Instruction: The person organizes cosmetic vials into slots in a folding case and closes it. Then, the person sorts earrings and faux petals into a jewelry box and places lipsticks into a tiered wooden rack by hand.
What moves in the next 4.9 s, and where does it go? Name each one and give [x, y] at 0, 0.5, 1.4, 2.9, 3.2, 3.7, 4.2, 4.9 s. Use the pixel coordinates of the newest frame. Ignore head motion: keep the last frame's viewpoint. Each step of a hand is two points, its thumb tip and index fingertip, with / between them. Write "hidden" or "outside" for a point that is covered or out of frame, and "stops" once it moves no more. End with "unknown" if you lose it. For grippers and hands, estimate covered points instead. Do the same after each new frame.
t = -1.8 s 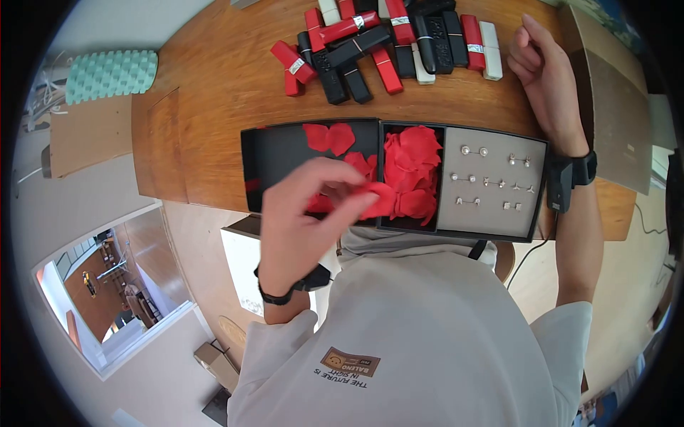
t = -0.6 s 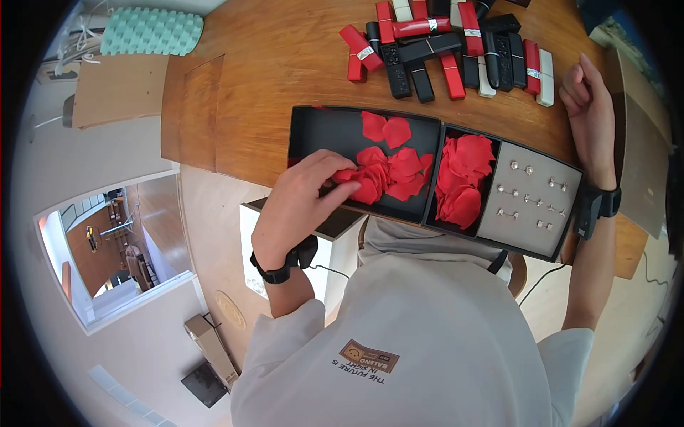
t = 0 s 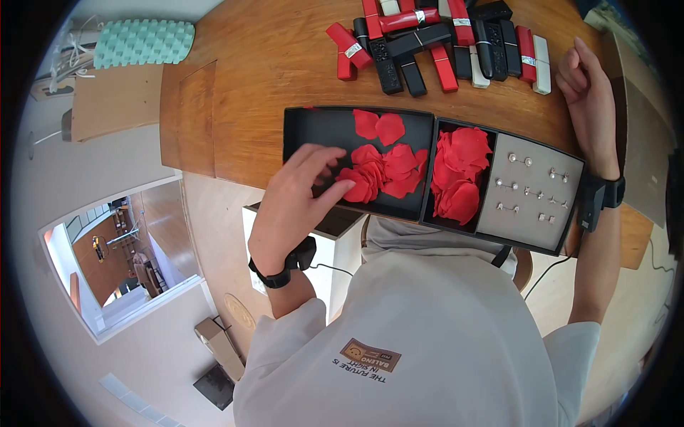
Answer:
bunch of red faux petals: [359, 183] [365, 188] [470, 169] hidden hidden hidden hidden hidden
bunch of red faux petals: [378, 127] [378, 127] [378, 127] [378, 129] [393, 130] [387, 142] [394, 173] [401, 182]
left hand: [345, 176]/[340, 151] [365, 196]/[361, 178] [460, 172]/[468, 152] [353, 127]/[346, 127] [389, 133]/[376, 128] [381, 146]/[368, 144] [403, 180]/[392, 167] [397, 193]/[395, 177]

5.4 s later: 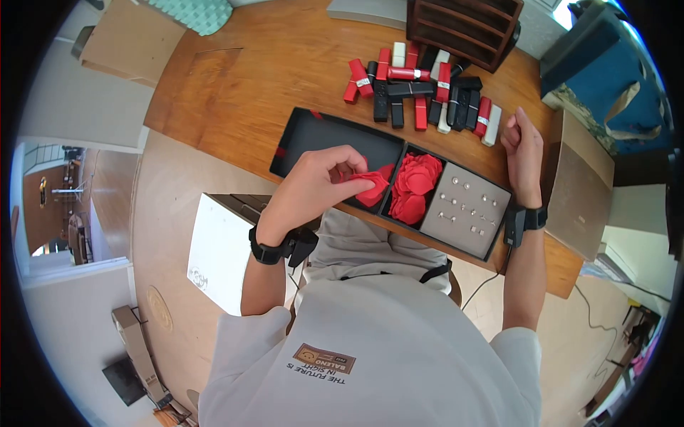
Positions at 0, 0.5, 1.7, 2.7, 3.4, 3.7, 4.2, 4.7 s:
bunch of red faux petals: [370, 184] [416, 196] hidden hidden hidden hidden hidden hidden
small bunch of red faux petals: hidden [354, 163] [360, 178] [417, 196] hidden hidden hidden hidden
red faux petal: hidden hidden [370, 196] hidden [375, 176] [383, 166] [364, 164] hidden
left hand: [369, 185]/[358, 178] [402, 214]/[407, 196] [356, 180]/[351, 170] [402, 209]/[414, 195] [365, 178]/[359, 172] [379, 171]/[378, 157] [362, 168]/[359, 163] [380, 163]/[378, 147]

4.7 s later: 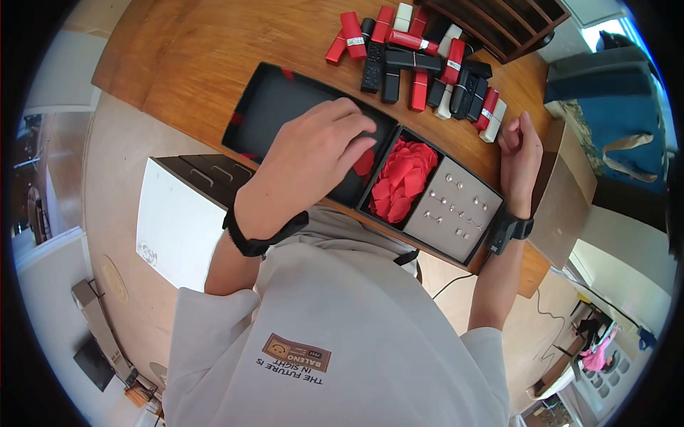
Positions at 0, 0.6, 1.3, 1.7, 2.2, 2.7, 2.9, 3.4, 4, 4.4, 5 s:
black jewelry box with red ribbon: [404, 181] [404, 181] [404, 181] [404, 181] [404, 181] [398, 175] [415, 191] [410, 183] [408, 179] [445, 201] [443, 195]
left hand: [368, 149]/[368, 129] [362, 158]/[360, 151] [391, 195]/[405, 183] [389, 204]/[406, 192] [240, 123]/[228, 104] [225, 128]/[225, 112] [214, 143]/[209, 99] [274, 197]/[245, 98] [298, 199]/[322, 100] [415, 264]/[510, 200] [433, 255]/[506, 214]
right hand: [526, 114]/[510, 126] [524, 115]/[509, 126] [523, 115]/[504, 126] [525, 115]/[505, 128] [525, 115]/[503, 125] [523, 115]/[503, 127] [523, 115]/[503, 127] [524, 117]/[503, 126] [538, 120]/[520, 125] [584, 148]/[577, 157] [575, 139]/[567, 148]

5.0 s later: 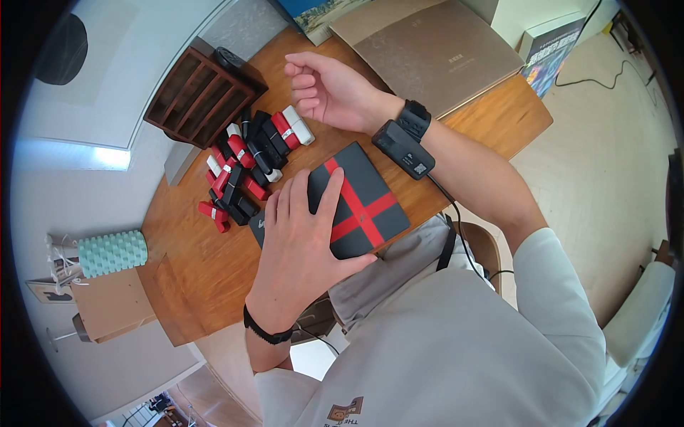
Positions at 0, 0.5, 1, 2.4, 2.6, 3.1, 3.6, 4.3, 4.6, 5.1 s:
black jewelry box with red ribbon: [333, 208] [330, 216] [277, 286] [184, 209] [186, 205] [189, 205] [190, 193] stops
left hand: [360, 256]/[338, 171] [363, 250]/[334, 175] [311, 312]/[276, 255] [201, 232]/[162, 219] [200, 229]/[162, 215] [202, 230]/[164, 217] [199, 219]/[162, 208] [196, 218]/[163, 209] [174, 219]/[172, 213] [220, 214]/[213, 195]
right hand: [288, 56]/[292, 71] [284, 74]/[291, 88] [286, 77]/[291, 89] [289, 84]/[295, 97] [287, 85]/[293, 99] [293, 70]/[296, 90] [284, 106]/[281, 100] [286, 107]/[283, 104] [290, 103]/[287, 100] [290, 111]/[287, 108]

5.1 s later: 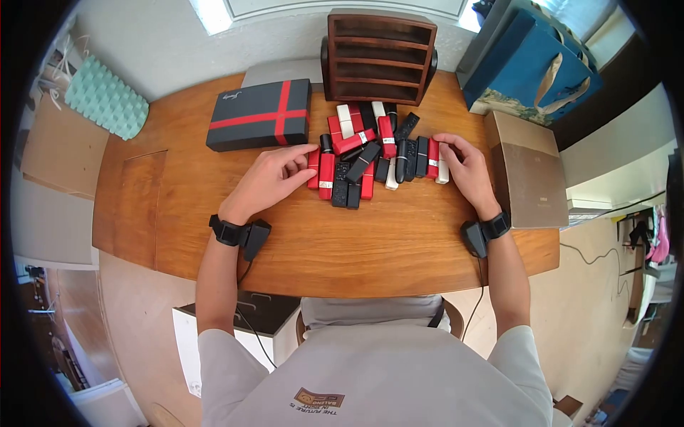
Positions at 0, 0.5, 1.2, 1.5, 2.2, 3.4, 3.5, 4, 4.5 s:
white lipstick: [442, 164] [446, 166] [453, 159] [450, 135] [403, 96] stops
rounded black lipstick: [401, 161] [401, 161] [401, 161] [401, 161] [401, 161] [401, 161] [401, 161] [404, 170] [411, 114]
left hand: [310, 171]/[315, 147] [315, 170]/[321, 150] [312, 150]/[319, 145] [310, 120]/[325, 124] [315, 136]/[324, 151] stops
right hand: [443, 147]/[436, 140] [450, 154]/[447, 141] [449, 175]/[449, 150] [455, 135]/[454, 127] [410, 108]/[407, 94] [412, 102]/[410, 92] [410, 102]/[409, 91] [410, 193]/[397, 160] [418, 117]/[409, 101]

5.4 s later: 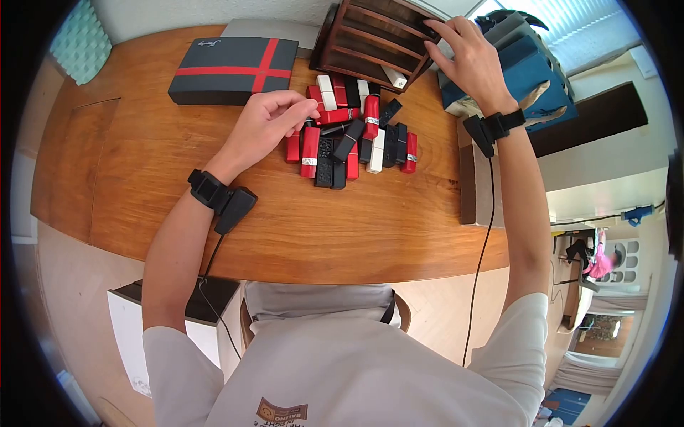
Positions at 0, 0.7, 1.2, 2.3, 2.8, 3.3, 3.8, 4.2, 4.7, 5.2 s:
rounded black lipstick: [333, 129] [327, 129] [335, 104] [419, 24] stops
rounded black lipstick: [308, 120] [308, 120] [308, 120] [308, 120] [302, 119] [313, 95] [427, 16] [423, 25] [408, 13] [404, 17]
left hand: [310, 102]/[312, 120] [308, 97]/[311, 115] [305, 94]/[308, 111] [303, 92]/[305, 109] [283, 72]/[289, 89] [282, 73]/[291, 88] [285, 74]/[291, 91] stops
right hand: [432, 42]/[430, 27] [337, 128]/[344, 126] [342, 116]/[332, 100] [422, 33]/[419, 22] [320, 128]/[305, 120] [322, 105]/[306, 91] [430, 26]/[432, 6] [422, 30]/[418, 13] [412, 25]/[410, 12] [393, 85]/[392, 78]

